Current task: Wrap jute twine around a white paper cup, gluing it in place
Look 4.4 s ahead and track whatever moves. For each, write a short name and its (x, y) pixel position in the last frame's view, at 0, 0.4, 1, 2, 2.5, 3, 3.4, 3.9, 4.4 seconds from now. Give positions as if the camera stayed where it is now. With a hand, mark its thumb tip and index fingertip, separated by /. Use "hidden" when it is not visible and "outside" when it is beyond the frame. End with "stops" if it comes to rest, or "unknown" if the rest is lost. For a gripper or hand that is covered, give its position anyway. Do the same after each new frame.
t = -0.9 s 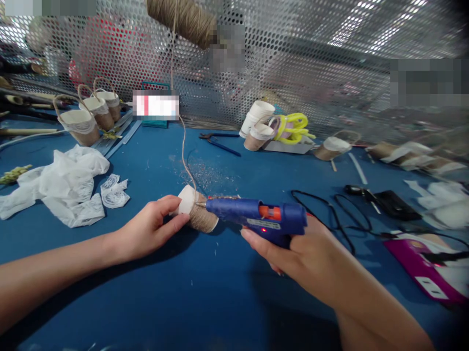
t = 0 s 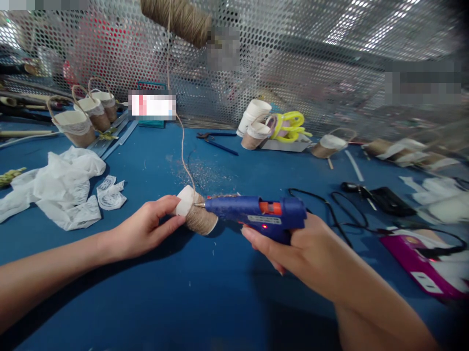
blue hot glue gun: (260, 214) (258, 205) (258, 204) (261, 208) (259, 217) (259, 217) (257, 203) stops
right hand: (243, 230)/(274, 255) (242, 219)/(274, 244) (242, 218)/(276, 245) (247, 225)/(273, 248) (243, 236)/(265, 253) (243, 234)/(271, 260) (242, 217)/(271, 244) (240, 216)/(268, 241) (243, 221)/(278, 248)

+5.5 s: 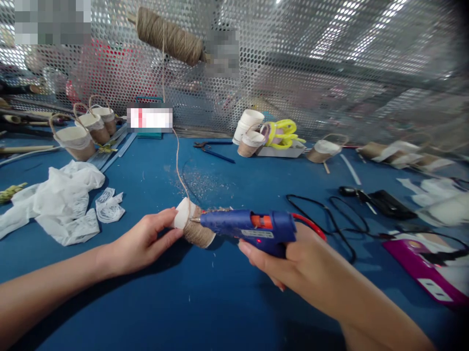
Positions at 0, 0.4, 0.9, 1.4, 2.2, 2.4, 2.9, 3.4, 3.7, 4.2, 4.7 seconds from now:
twine-wrapped white paper cup: (194, 224) (196, 224) (196, 225) (197, 228) (198, 231) (202, 235) (206, 244) (208, 246) (207, 246) (196, 238) (186, 232)
blue hot glue gun: (252, 228) (255, 218) (246, 198) (238, 177) (237, 186) stops
jute twine strand: (177, 166) (177, 166) (177, 166) (177, 166) (215, 152) (214, 160) (210, 162) (205, 163) (201, 165) (193, 165) (180, 167)
left hand: (182, 230)/(189, 233) (183, 230)/(187, 235) (182, 231)/(186, 237) (181, 235)/(185, 239) (186, 233)/(183, 242) (188, 242)/(188, 249) (188, 250)/(189, 258) (186, 255)/(197, 256) (185, 254)/(197, 257) (197, 258)/(193, 245) (197, 250)/(188, 244)
right hand: (239, 247)/(265, 269) (241, 234)/(263, 256) (236, 216)/(245, 228) (237, 180)/(244, 191) (211, 199)/(215, 203) (213, 200)/(217, 208) (210, 203)/(215, 213) (208, 205)/(212, 216) (208, 207)/(214, 222) (204, 215)/(206, 224) (192, 221)/(194, 226)

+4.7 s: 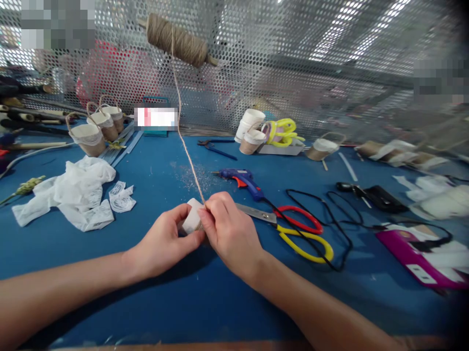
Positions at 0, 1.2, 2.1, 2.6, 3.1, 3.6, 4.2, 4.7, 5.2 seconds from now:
blue hot glue gun: (240, 177) (240, 177) (254, 164) (254, 199) (257, 214) (258, 216) (260, 213) (261, 209) (261, 213)
left hand: (206, 233)/(198, 229) (201, 227)/(195, 230) (197, 223)/(194, 226) (195, 221)/(197, 220) stops
right hand: (202, 209)/(203, 214) (199, 214)/(202, 217) (251, 181)/(251, 172) (243, 213)/(246, 218) (244, 226)/(258, 240) (245, 228)/(243, 228) (248, 223)/(251, 232) (251, 220)/(260, 233) (249, 224)/(259, 237)

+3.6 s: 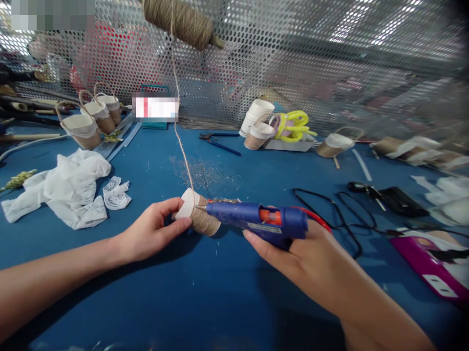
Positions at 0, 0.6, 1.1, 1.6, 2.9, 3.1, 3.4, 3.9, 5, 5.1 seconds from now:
right hand: (246, 233)/(245, 233) (250, 228)/(253, 237) (253, 224)/(263, 239) (251, 229)/(262, 243) (252, 231)/(253, 241) (252, 233)/(250, 239) (253, 228)/(266, 249) (244, 239)/(241, 240) (251, 227)/(271, 247) (249, 230)/(269, 248)

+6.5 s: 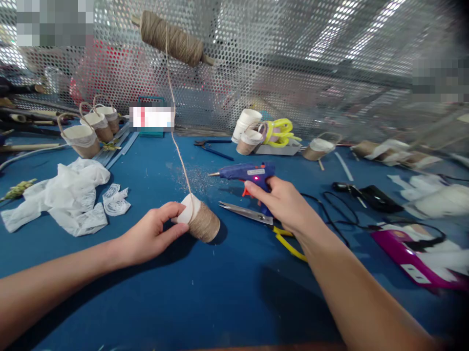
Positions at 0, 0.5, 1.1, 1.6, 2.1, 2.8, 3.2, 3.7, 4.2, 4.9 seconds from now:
twine-wrapped white paper cup: (199, 219) (199, 222) (197, 221) (207, 232) (209, 236) (208, 235) (208, 232) (194, 231) (197, 235) (199, 234)
blue hot glue gun: (249, 175) (228, 173) (234, 177) stops
jute twine strand: (180, 156) (180, 156) (201, 145) (214, 158) (210, 159) (205, 159) (204, 158) (193, 162) (193, 163) (200, 162)
left hand: (187, 223)/(190, 223) (188, 227)/(192, 226) (190, 224)/(187, 230) (195, 239)/(198, 240) (196, 242)/(198, 247) (194, 243)/(199, 245) (197, 254)/(203, 234) (198, 241)/(195, 238) (197, 246)/(192, 241) (194, 245)/(189, 241)
right hand: (243, 182)/(250, 190) (229, 173)/(231, 179) (201, 196)/(201, 202) (215, 201)/(213, 206) (211, 204)/(214, 213) (209, 201)/(210, 212) (209, 197)/(211, 210) (198, 217)/(204, 225) (198, 215)/(202, 224) (203, 209)/(201, 213)

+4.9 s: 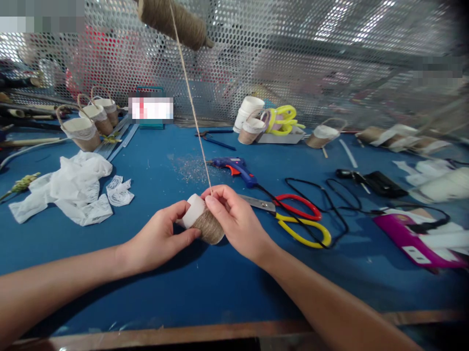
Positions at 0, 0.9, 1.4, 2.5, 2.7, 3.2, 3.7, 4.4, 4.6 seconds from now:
twine-wrapped white paper cup: (203, 220) (199, 222) (204, 225) (228, 302) (222, 278) (203, 206) (200, 210) stops
blue hot glue gun: (235, 167) (235, 167) (235, 167) (235, 167) (235, 167) (237, 155) (254, 182) (265, 193) (266, 196)
jute twine strand: (202, 150) (195, 152) (187, 149) (189, 166) (188, 142) stops
left hand: (199, 231)/(194, 227) (200, 222)/(193, 229) (201, 227)/(200, 227) (218, 319)/(212, 308) (215, 275)/(209, 271) (200, 206)/(198, 210) (196, 212)/(189, 217) (191, 209)/(200, 186) (191, 208)/(197, 193)
right hand: (207, 197)/(205, 201) (201, 205)/(207, 213) (199, 171)/(198, 176) (204, 253)/(189, 267) (204, 183)/(197, 178) (239, 165)/(240, 158) (240, 205)/(235, 206) (247, 209)/(250, 217) (247, 214)/(256, 225)

